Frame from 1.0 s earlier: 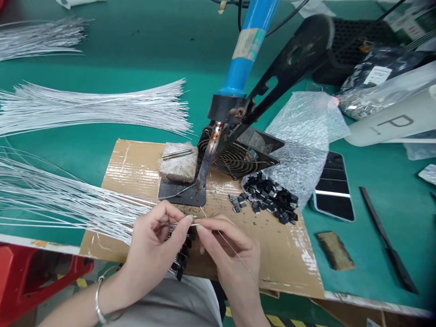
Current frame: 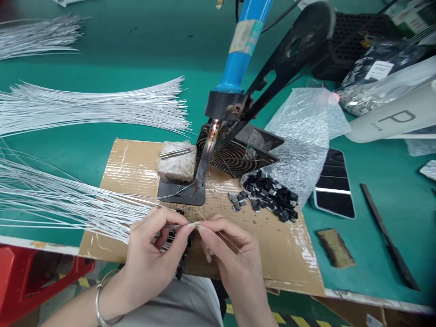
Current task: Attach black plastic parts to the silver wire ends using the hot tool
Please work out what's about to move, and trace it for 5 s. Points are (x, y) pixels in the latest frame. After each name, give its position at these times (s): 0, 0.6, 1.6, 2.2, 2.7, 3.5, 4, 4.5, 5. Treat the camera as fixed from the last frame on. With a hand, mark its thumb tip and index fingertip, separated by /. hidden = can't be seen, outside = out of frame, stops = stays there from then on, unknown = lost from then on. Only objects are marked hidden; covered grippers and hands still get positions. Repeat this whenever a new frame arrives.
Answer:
thin solder wire: (230, 243) (233, 242) (239, 244) (270, 245) (276, 245) (245, 244) (238, 246) (236, 245) (240, 240)
silver-white wire pair: (172, 227) (173, 230) (172, 226) (172, 223) (172, 223) (171, 223) (172, 224) (172, 224) (173, 216)
small black plastic connector: (232, 197) (232, 197) (232, 197) (233, 199) (228, 220) (207, 223) (197, 223) (196, 223) (199, 217)
left hand: (186, 223)/(188, 234) (185, 226)/(186, 238) (186, 220)/(187, 232) (183, 219)/(186, 228) (183, 220)/(185, 228) (184, 219)/(184, 229) (186, 219)/(189, 233) (187, 220)/(191, 233) (187, 213)/(191, 224)
right hand: (201, 227)/(196, 234) (203, 227)/(197, 235) (227, 222)/(203, 224) (236, 205)/(237, 207) (230, 214)/(231, 215) (206, 216)/(207, 220) (199, 218)/(199, 223) (199, 219)/(199, 224) (233, 216)/(215, 201)

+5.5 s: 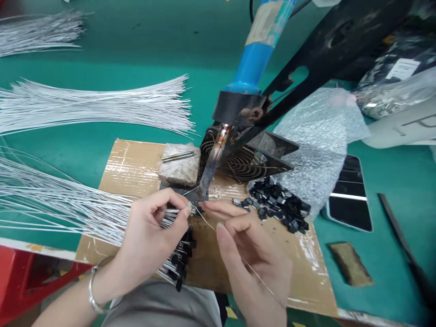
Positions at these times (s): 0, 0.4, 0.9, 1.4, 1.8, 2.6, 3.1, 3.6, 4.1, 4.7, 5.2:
thin solder wire: (244, 261) (243, 249) (247, 247) (248, 248) (247, 248) (247, 248) (247, 249) (244, 248) (244, 248) (244, 249) (241, 251)
silver-white wire pair: (171, 211) (173, 203) (173, 201) (174, 201) (173, 201) stops
left hand: (188, 207)/(190, 217) (187, 201)/(190, 210) (188, 198)/(192, 206) (188, 197)/(192, 207) (188, 198)/(192, 207) (185, 199)/(191, 209) (188, 199)/(193, 209) (186, 198)/(191, 207) (187, 200)/(192, 211) stops
right hand: (221, 221)/(221, 244) (218, 215)/(223, 236) (218, 212)/(224, 235) (218, 214)/(223, 236) (219, 213)/(223, 234) (220, 211)/(224, 235) (221, 211)/(225, 234) (218, 214)/(221, 234) (216, 212)/(222, 234) (218, 212)/(222, 237) (214, 216)/(218, 236)

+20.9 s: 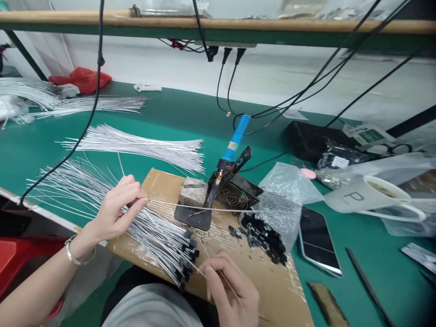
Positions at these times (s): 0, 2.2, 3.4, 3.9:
thin solder wire: (221, 275) (224, 269) (221, 262) (228, 258)
silver-white wire pair: (147, 200) (145, 201) (189, 238) (189, 231)
right hand: (207, 261)/(201, 277) (207, 248)/(207, 261) (206, 242)/(203, 248) (229, 236)/(207, 238)

